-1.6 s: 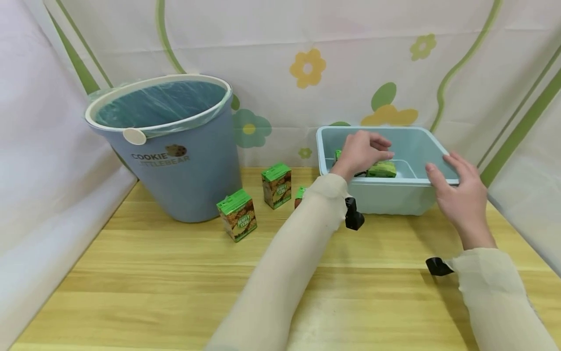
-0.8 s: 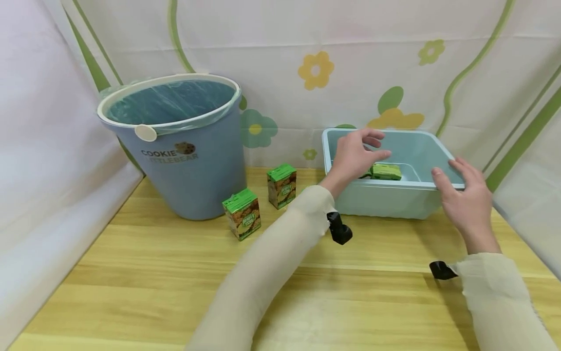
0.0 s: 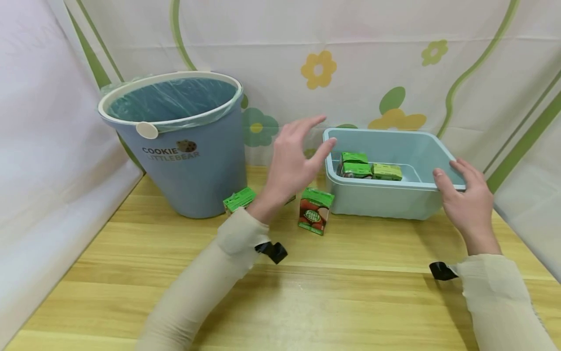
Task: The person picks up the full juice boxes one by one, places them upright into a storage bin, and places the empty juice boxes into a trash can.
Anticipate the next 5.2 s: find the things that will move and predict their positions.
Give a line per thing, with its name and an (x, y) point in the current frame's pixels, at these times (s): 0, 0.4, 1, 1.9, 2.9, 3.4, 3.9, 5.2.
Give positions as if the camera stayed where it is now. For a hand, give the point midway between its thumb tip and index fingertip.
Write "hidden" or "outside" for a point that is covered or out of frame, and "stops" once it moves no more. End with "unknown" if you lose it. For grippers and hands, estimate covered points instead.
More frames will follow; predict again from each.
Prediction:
red and green juice box: (315, 212) (315, 212) (315, 212) (315, 212) (315, 212) (314, 212) (306, 211) (245, 96)

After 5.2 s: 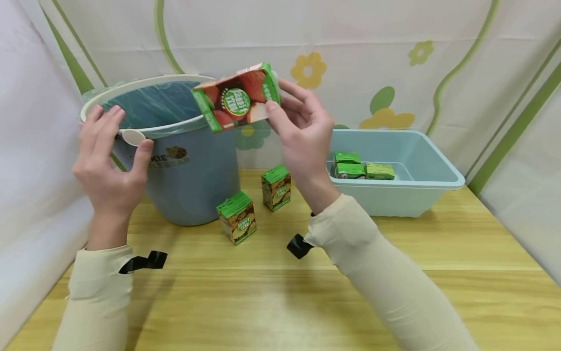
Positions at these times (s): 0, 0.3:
red and green juice box: (237, 98) (225, 88)
right hand: (273, 90) (261, 79)

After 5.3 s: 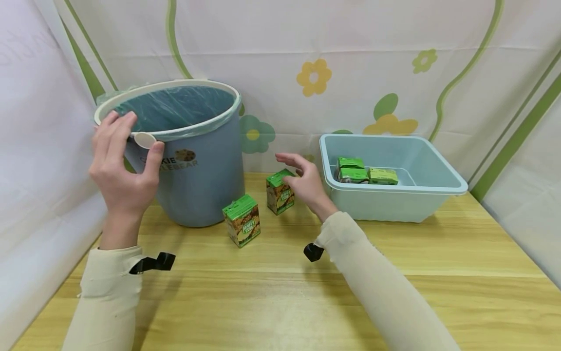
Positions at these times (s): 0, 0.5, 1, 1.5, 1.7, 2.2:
green pineapple juice box: (280, 192) (279, 193) (275, 197) (269, 180) (268, 171) (262, 142)
right hand: (279, 166) (272, 178) (271, 187) (271, 167) (272, 158) (271, 127)

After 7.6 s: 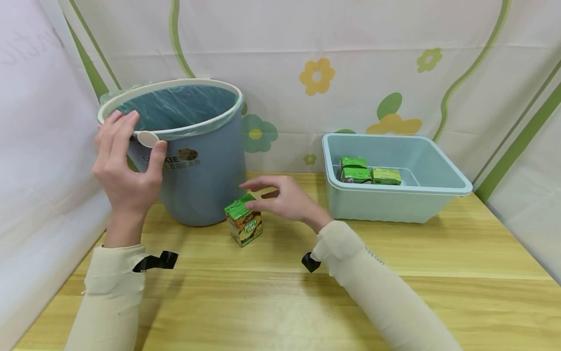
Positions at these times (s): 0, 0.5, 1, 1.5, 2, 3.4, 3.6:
green pineapple juice box: (245, 219) (245, 222) (247, 221) (250, 218) (253, 200) (245, 136) (241, 120)
right hand: (241, 197) (242, 210) (245, 210) (248, 206) (253, 187) (268, 115) (269, 103)

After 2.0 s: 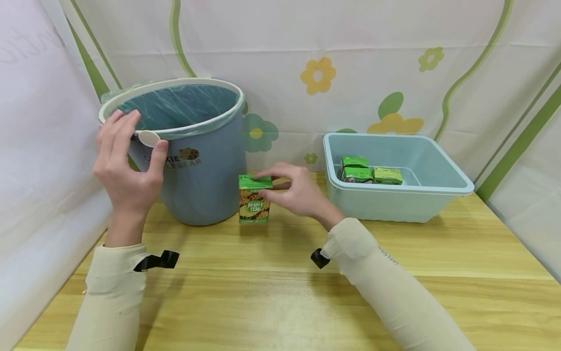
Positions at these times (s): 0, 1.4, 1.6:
green pineapple juice box: (254, 200) (247, 136) (243, 119)
right hand: (254, 187) (270, 115) (270, 103)

